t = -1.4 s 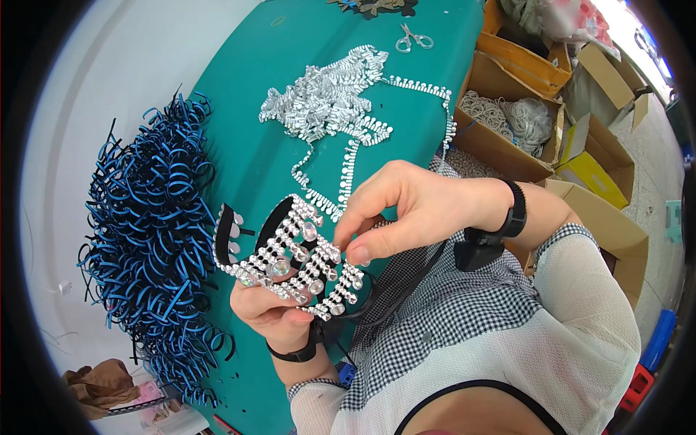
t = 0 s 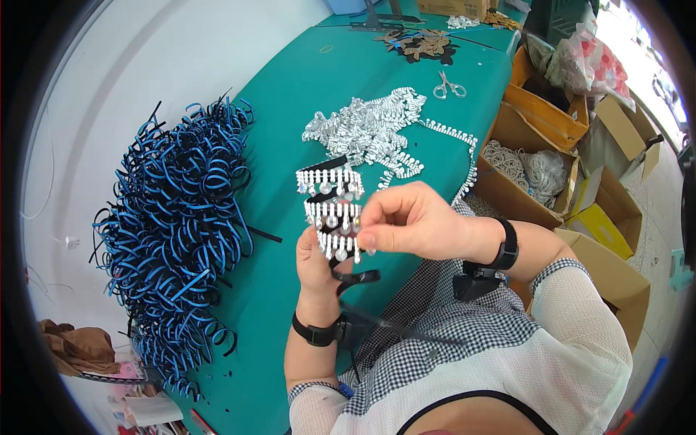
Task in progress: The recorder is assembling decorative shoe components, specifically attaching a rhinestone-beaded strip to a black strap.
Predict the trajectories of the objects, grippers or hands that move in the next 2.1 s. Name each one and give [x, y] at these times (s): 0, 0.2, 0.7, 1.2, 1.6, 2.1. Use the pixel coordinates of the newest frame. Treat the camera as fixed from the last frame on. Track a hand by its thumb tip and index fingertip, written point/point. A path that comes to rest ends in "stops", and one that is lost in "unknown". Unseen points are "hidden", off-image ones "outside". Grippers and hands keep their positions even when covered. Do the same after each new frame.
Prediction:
black spiral strap with rhinestone trim: [333, 217] [344, 203] [351, 208] [347, 199] [354, 199] [310, 205]
left hand: [311, 230]/[335, 212] [327, 227]/[339, 214] [369, 246]/[358, 220] [358, 244]/[352, 226] [376, 240]/[375, 217] [330, 237]/[329, 228]
right hand: [368, 241]/[364, 240] [373, 211]/[374, 216] [369, 228]/[374, 222] [369, 234]/[374, 222] [380, 236]/[382, 222] [390, 208]/[397, 198]

